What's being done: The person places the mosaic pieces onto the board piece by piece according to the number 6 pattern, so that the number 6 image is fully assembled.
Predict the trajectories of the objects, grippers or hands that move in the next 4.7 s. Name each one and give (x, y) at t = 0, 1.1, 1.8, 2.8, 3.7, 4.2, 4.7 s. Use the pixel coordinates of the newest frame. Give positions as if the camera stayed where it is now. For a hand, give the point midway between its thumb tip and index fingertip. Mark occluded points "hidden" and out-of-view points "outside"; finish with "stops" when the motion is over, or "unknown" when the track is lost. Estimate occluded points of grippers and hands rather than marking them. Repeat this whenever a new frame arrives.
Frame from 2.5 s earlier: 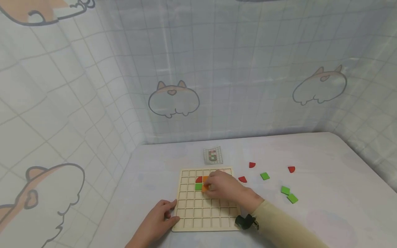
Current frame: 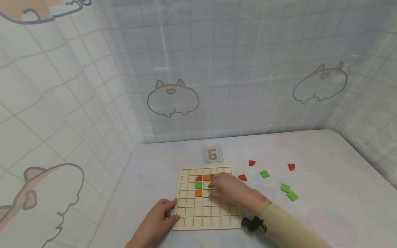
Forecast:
green square tile: (273, 207) (273, 207) (273, 207) (272, 204) (272, 203) (271, 204) (263, 197)
right hand: (204, 195) (243, 192) (262, 202) (265, 209) (267, 210) (266, 211) (259, 202)

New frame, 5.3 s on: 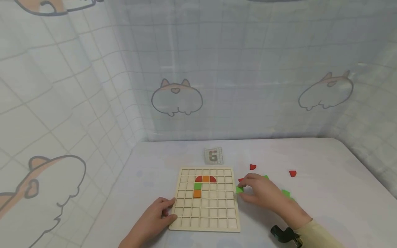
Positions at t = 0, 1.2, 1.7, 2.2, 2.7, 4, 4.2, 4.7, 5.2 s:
green square tile: (239, 190) (215, 187) (208, 190) (205, 193) stops
right hand: (235, 195) (211, 190) (203, 193) (200, 197) (198, 198) (223, 184) (232, 183) (247, 179) (274, 172)

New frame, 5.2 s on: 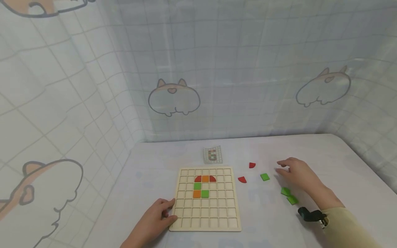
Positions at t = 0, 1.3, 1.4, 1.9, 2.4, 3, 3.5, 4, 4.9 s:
red quarter-circle tile: hidden (291, 170) (292, 170) (291, 171) (281, 171) (259, 176) (243, 180) (229, 185) (214, 190)
right hand: (273, 170) (288, 175) (288, 175) (286, 177) (275, 175) (253, 181) (237, 185) (223, 190) (206, 196)

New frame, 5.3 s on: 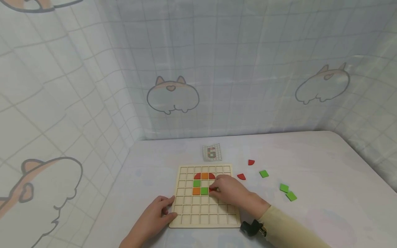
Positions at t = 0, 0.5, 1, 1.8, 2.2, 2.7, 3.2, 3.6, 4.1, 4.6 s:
right hand: (204, 194) (205, 194) (214, 192) (232, 189) (245, 188) (261, 189) (271, 188) (277, 189) (279, 192) (279, 193)

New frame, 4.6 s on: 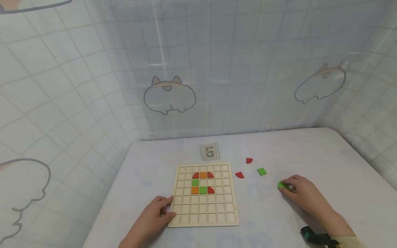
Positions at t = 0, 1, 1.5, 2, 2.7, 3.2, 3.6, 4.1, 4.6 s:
green square tile: (281, 185) (276, 183) (262, 185) (247, 187) (228, 193) (215, 195) (212, 197) stops
right hand: (276, 190) (271, 187) (258, 191) (242, 192) (223, 198) (210, 200) (206, 201) stops

